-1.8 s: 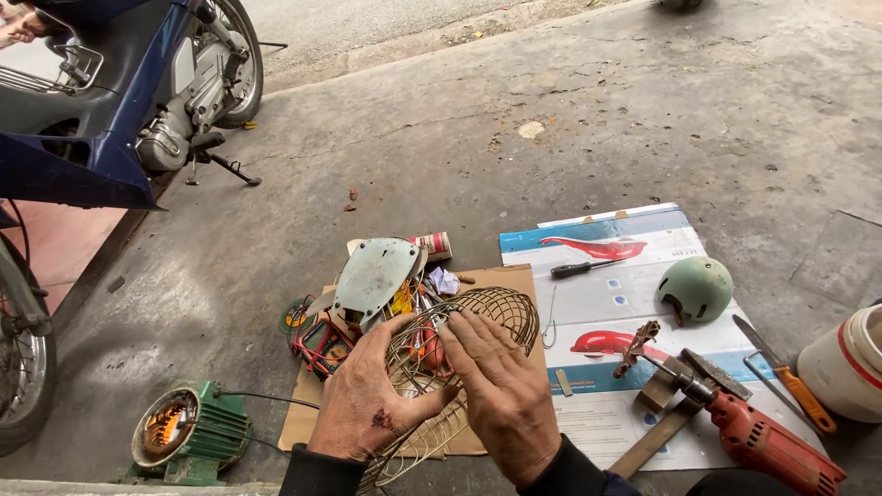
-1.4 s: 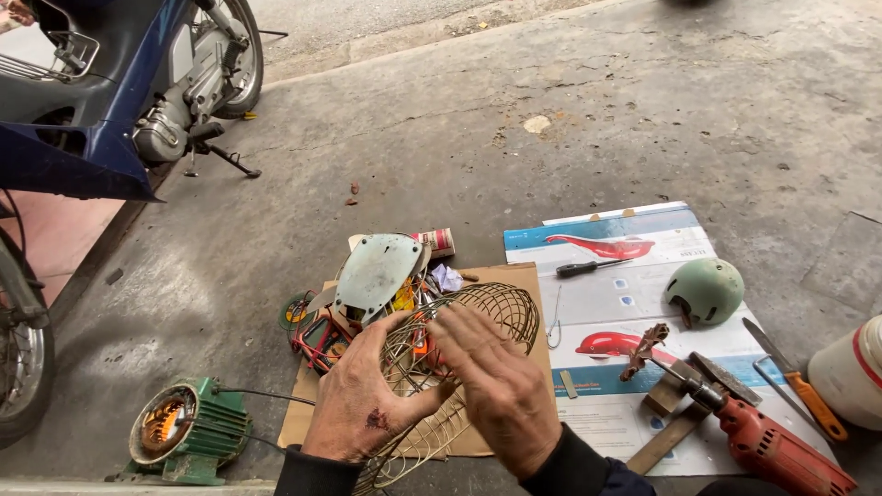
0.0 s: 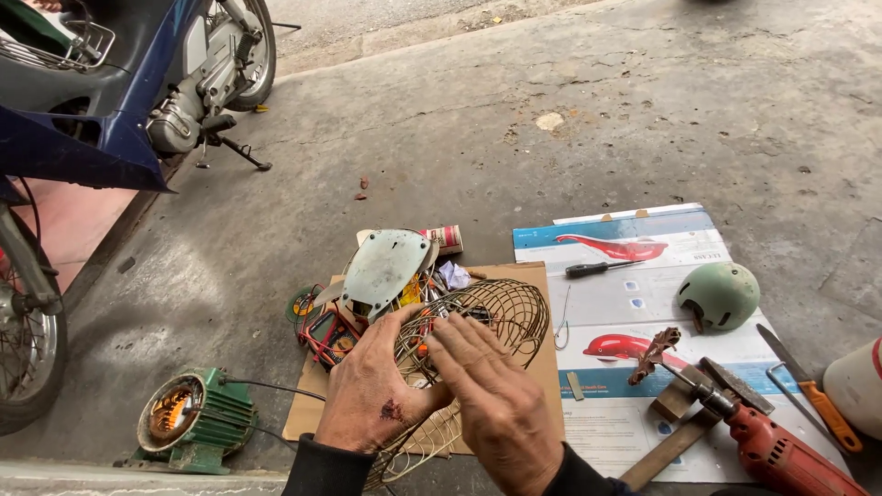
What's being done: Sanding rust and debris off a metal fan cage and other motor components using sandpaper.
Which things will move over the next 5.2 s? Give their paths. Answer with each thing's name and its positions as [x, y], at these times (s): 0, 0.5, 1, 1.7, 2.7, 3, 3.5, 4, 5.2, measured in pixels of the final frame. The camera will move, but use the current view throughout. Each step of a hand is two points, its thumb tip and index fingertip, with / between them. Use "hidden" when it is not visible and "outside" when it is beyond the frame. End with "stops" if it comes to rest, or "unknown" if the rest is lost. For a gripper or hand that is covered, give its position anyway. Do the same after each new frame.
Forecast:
round wire fan cage: [451, 379] [451, 381] [459, 383] [447, 383] [450, 391] [455, 399] [448, 439] [460, 459] [456, 472]
small folded piece of sandpaper: [440, 324] hidden hidden hidden hidden hidden hidden [540, 438] [552, 489]
left hand: [448, 387]/[416, 310] [465, 385]/[418, 309] [472, 390]/[437, 310] [469, 389]/[423, 311] [466, 414]/[423, 326] [504, 429]/[437, 323] [503, 492]/[443, 383] outside/[474, 408] outside/[494, 414]
right hand: [453, 374]/[430, 339] [478, 357]/[453, 321] [507, 349]/[479, 313] [539, 320]/[525, 293] [524, 338]/[510, 297] [530, 362]/[515, 320] [536, 407]/[516, 369] [575, 481]/[547, 443] outside/[548, 473]

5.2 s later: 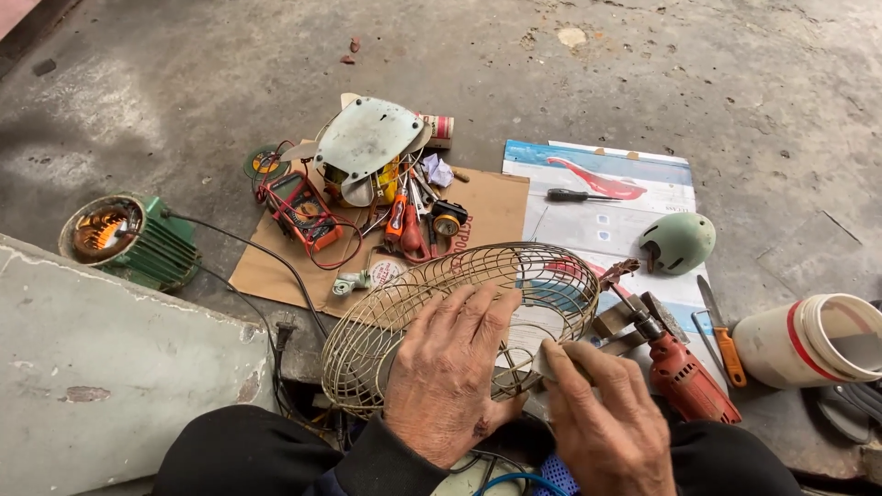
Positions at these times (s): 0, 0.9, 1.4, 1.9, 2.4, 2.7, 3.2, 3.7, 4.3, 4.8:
round wire fan cage: [460, 335] [471, 340] [469, 341] [499, 357] [501, 358] [471, 347] [472, 341] [455, 327] [465, 321] [464, 325]
small folded piece of sandpaper: [544, 361] [594, 356] [587, 362] [598, 351] [605, 345] [567, 339] [580, 340] [612, 345] [587, 334] [620, 333]
left hand: [517, 391]/[514, 288] [541, 419]/[550, 304] [534, 423]/[551, 308] [581, 445]/[580, 347] [565, 432]/[539, 357] [519, 400]/[492, 335] [515, 392]/[495, 325] [507, 376]/[485, 314] [533, 359]/[506, 299] [573, 353]/[556, 315]
right hand: [554, 383]/[549, 346] [611, 381]/[600, 354] [592, 389]/[589, 365] [651, 377]/[626, 364] [633, 342]/[618, 341] [587, 328]/[575, 323] [596, 330]/[595, 331] [611, 348]/[621, 345] [577, 331]/[574, 335] [620, 345]/[619, 331]

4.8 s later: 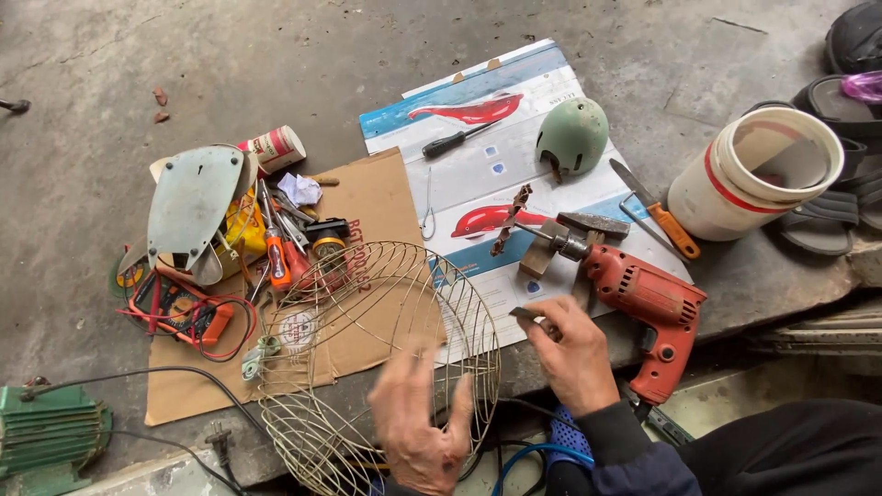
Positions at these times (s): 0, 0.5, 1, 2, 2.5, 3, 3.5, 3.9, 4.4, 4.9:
small folded piece of sandpaper: [525, 316] [515, 369] [518, 335] [498, 327] [508, 327] [512, 329] [521, 316] [514, 323] [523, 331] [509, 327]
left hand: [470, 378]/[436, 345] [500, 389]/[503, 370] [462, 375]/[460, 373] [438, 359]/[402, 328] [437, 356]/[401, 328] [437, 356]/[403, 327] [438, 357]/[403, 329] stops
right hand: [530, 329]/[523, 314] [527, 380]/[521, 347] [520, 341]/[517, 346] [509, 323]/[502, 324] [514, 328]/[512, 332] [513, 329]/[509, 330] [516, 326]/[518, 319] [515, 339]/[516, 317] [523, 343]/[530, 340] [511, 327]/[509, 332]

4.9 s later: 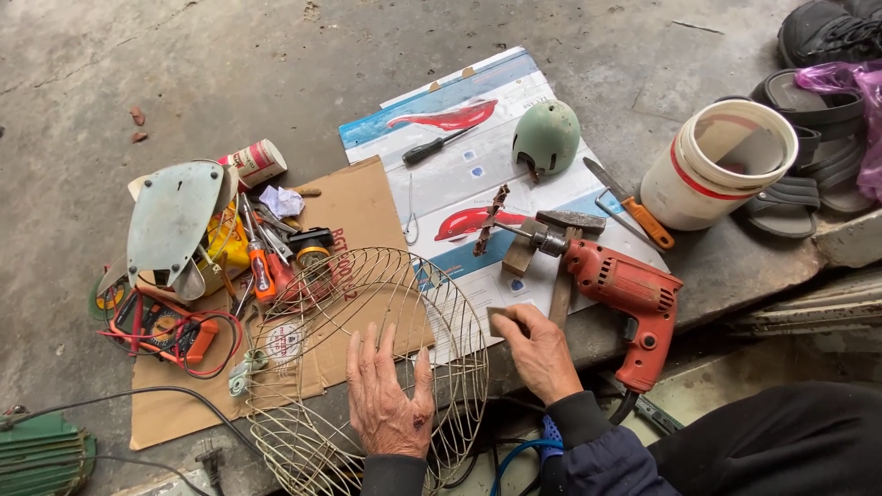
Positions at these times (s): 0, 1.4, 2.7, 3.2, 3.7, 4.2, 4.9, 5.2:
small folded piece of sandpaper: [496, 321] [505, 352] [507, 374] [505, 385] [506, 373] [508, 365] [505, 392] [505, 390]
left hand: [424, 357]/[388, 330] [440, 340]/[406, 307] stops
right hand: [498, 321]/[496, 326] [502, 356]/[500, 361] [501, 368]/[503, 379] [503, 374]/[503, 384] [505, 368]/[509, 374] [501, 367]/[510, 371] [502, 382]/[503, 386] [502, 380]/[507, 383]

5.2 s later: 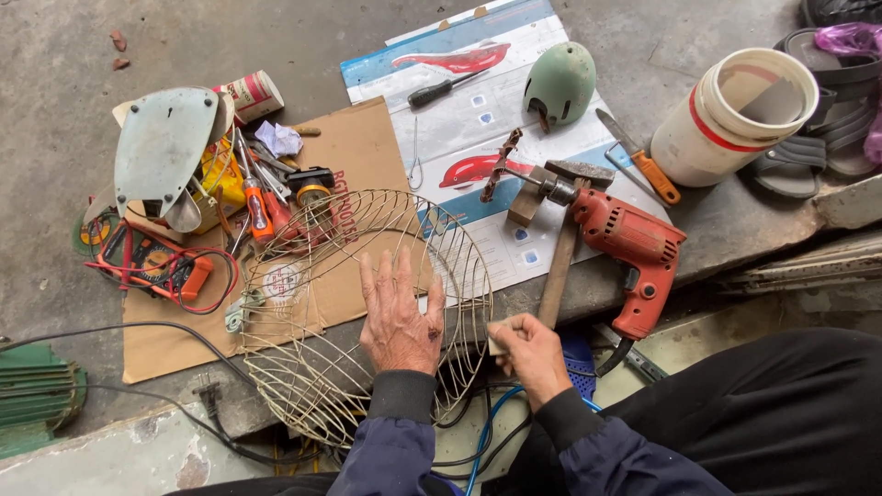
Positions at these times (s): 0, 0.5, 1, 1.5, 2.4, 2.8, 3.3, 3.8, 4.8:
small folded piece of sandpaper: [496, 342] [493, 350] [492, 345] [492, 340] [493, 337] [490, 358] [491, 352] [494, 344] [487, 353]
right hand: [493, 331]/[498, 335] [492, 337]/[493, 343] [494, 332]/[488, 330] [495, 327]/[488, 322] [492, 320]/[487, 320] [486, 347]/[488, 352] [489, 342]/[493, 351] [493, 340]/[498, 348] [493, 337]/[487, 340]

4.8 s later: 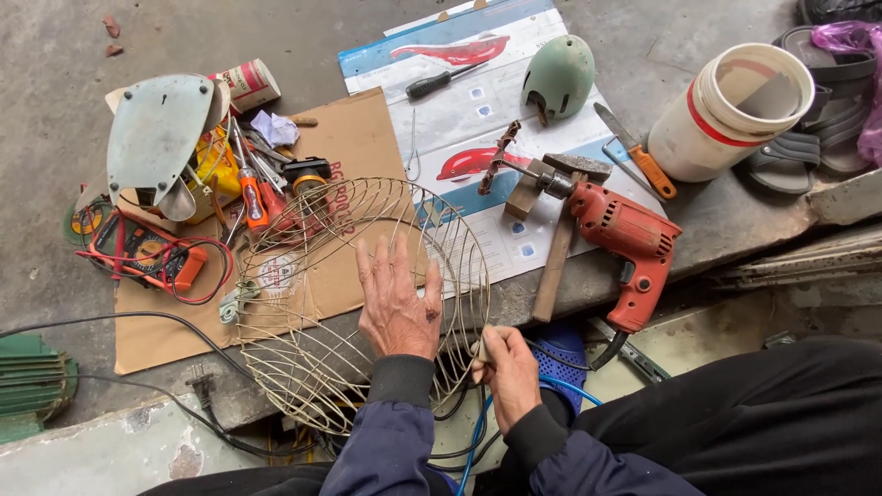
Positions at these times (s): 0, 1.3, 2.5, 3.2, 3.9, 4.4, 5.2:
small folded piece of sandpaper: [484, 349] [479, 321] [481, 284] [483, 296] [484, 310] [483, 313] [474, 291]
right hand: [490, 332]/[484, 335] [474, 318]/[479, 324] [476, 296]/[483, 278] [484, 313]/[485, 290] [487, 332]/[486, 307] [486, 330]/[487, 308] [485, 298]/[477, 301]

